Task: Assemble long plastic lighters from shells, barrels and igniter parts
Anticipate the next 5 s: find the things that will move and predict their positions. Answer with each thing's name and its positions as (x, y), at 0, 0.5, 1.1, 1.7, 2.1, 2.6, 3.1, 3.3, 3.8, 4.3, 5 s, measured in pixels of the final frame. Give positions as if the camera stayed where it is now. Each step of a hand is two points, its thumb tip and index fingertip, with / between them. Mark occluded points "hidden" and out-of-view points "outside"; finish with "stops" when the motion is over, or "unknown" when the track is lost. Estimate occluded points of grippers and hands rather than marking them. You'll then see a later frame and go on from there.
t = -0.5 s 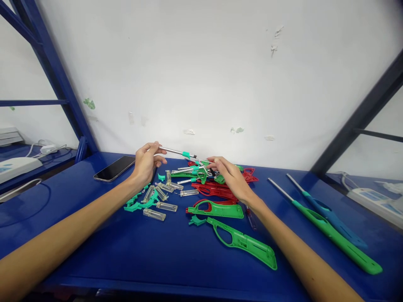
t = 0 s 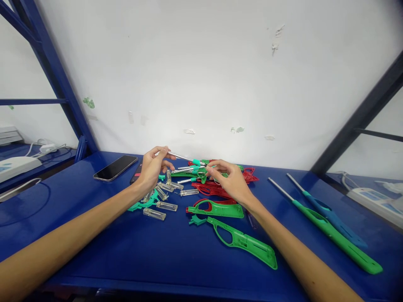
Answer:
metal barrel with teal collar and white wires: (186, 159) (187, 159) (188, 160) (188, 160) (188, 160) (208, 176) (222, 231) (220, 240) (208, 246) (194, 239) (191, 238)
green lighter shell half: (242, 241) (242, 241) (242, 241) (242, 241) (242, 241) (242, 241) (242, 241) (242, 241) (241, 259) (238, 256) (238, 256)
left hand: (170, 147)/(171, 147) (172, 148)/(173, 147) (173, 148)/(174, 148) (174, 149)/(175, 148) (176, 149)/(176, 148) (192, 166)/(190, 174) (208, 230)/(214, 226) (209, 238)/(213, 236) (190, 252)/(206, 247) (206, 251)/(211, 236) (202, 250)/(212, 238)
right hand: (206, 169)/(205, 166) (207, 168)/(206, 164) (207, 168)/(205, 165) (207, 170)/(205, 166) (207, 171)/(205, 166) (238, 183)/(237, 194) (255, 238)/(258, 262) (254, 249)/(258, 270) (246, 248)/(246, 268) (225, 238)/(224, 257) (228, 240)/(226, 255)

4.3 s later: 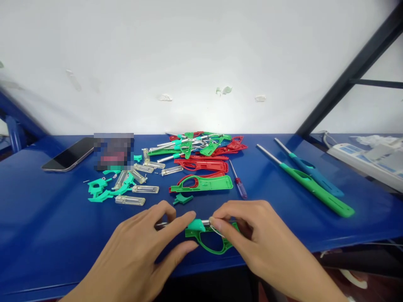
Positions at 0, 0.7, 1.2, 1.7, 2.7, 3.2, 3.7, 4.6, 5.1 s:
metal barrel with teal collar and white wires: (175, 225) (170, 225) (168, 226) (165, 227) (157, 235) (157, 238) (156, 238) (155, 235) (152, 241)
green lighter shell half: (225, 234) (226, 235) (227, 234) (225, 235) (217, 236) (218, 237) (218, 237) (227, 238) (225, 241)
left hand: (190, 235)/(196, 216) (185, 235)/(196, 219) (185, 225)/(193, 224) (179, 227)/(186, 233) (178, 233)/(186, 236) (180, 240)/(188, 244) (180, 236)/(182, 244) (194, 236)/(206, 230) (190, 232)/(201, 237)
right hand: (211, 217)/(211, 235) (214, 219)/(213, 234) (212, 231)/(210, 233) (213, 229)/(210, 239) (209, 233)/(196, 241) (214, 240)/(195, 241) (208, 240)/(194, 237) (235, 236)/(227, 234) (234, 232)/(226, 229)

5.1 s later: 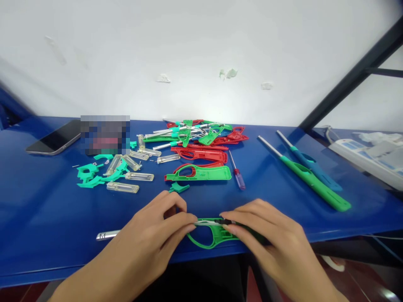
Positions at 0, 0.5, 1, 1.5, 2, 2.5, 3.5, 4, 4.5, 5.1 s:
metal barrel with teal collar and white wires: (144, 229) (144, 225) (143, 226) (141, 230) (142, 232) (143, 233) (144, 232) (149, 222) stops
left hand: (185, 221)/(196, 226) (180, 223)/(191, 228) (182, 223)/(187, 232) (174, 226)/(196, 223) (174, 235)/(189, 220) (176, 232)/(194, 226) (177, 223)/(198, 222) (182, 221)/(192, 226) (184, 221)/(192, 231) (190, 228)/(193, 228)
right hand: (230, 223)/(222, 219) (230, 224)/(221, 222) (228, 230)/(222, 225) (226, 228)/(224, 228) (232, 223)/(224, 222) (241, 221)/(226, 227) (234, 215)/(222, 218) (237, 217)/(224, 221) (235, 217)/(225, 221) (231, 222)/(231, 234)

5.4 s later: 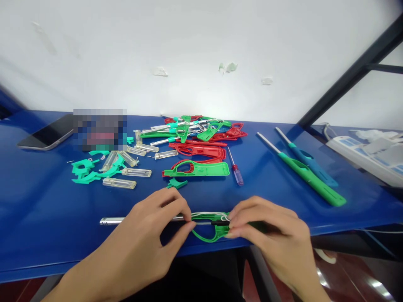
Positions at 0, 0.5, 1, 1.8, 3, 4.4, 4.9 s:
left hand: (189, 218)/(189, 225) (188, 216)/(198, 208) (190, 213)/(197, 218) (190, 214)/(197, 216) (191, 215)/(198, 215) (192, 214)/(200, 218) (192, 213)/(198, 220)
right hand: (226, 224)/(232, 233) (226, 228)/(230, 238) (225, 229)/(228, 233) (237, 228)/(228, 230) (237, 242)/(226, 227) (245, 229)/(217, 224) (246, 231)/(224, 222)

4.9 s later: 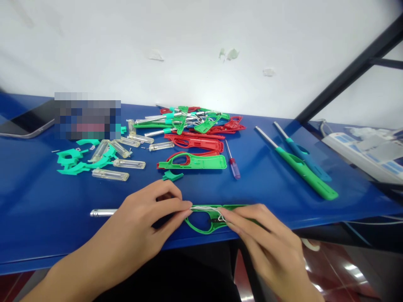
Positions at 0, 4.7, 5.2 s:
left hand: (186, 207)/(193, 213) (107, 155)/(109, 156) (108, 152)/(105, 154)
right hand: (241, 224)/(220, 215) (229, 227)/(219, 213) (228, 221)/(214, 222)

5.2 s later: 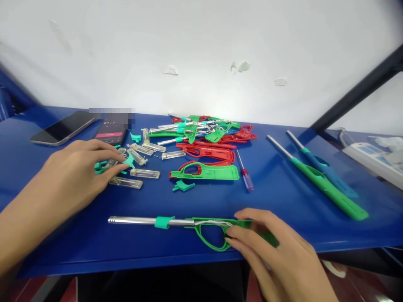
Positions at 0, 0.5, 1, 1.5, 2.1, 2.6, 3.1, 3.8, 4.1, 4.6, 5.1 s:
metal barrel with teal collar and white wires: (152, 221) (153, 223) (152, 229) (151, 229) (152, 229) (152, 229) (152, 229) (151, 230) stops
teal plastic trigger piece: (120, 154) (149, 171) (188, 192) (205, 206) (214, 212) (216, 217) (218, 224) (219, 227) (219, 228) (220, 234) (221, 238)
right hand: (244, 238)/(228, 237) (238, 231)/(234, 238) (235, 236)/(237, 237) (232, 234)/(235, 238) (236, 226)/(235, 229) (238, 223)/(238, 225) (236, 227)/(238, 234) (233, 231)/(234, 238) (234, 231)/(234, 239) (237, 236)/(235, 242) (236, 240)/(234, 248)

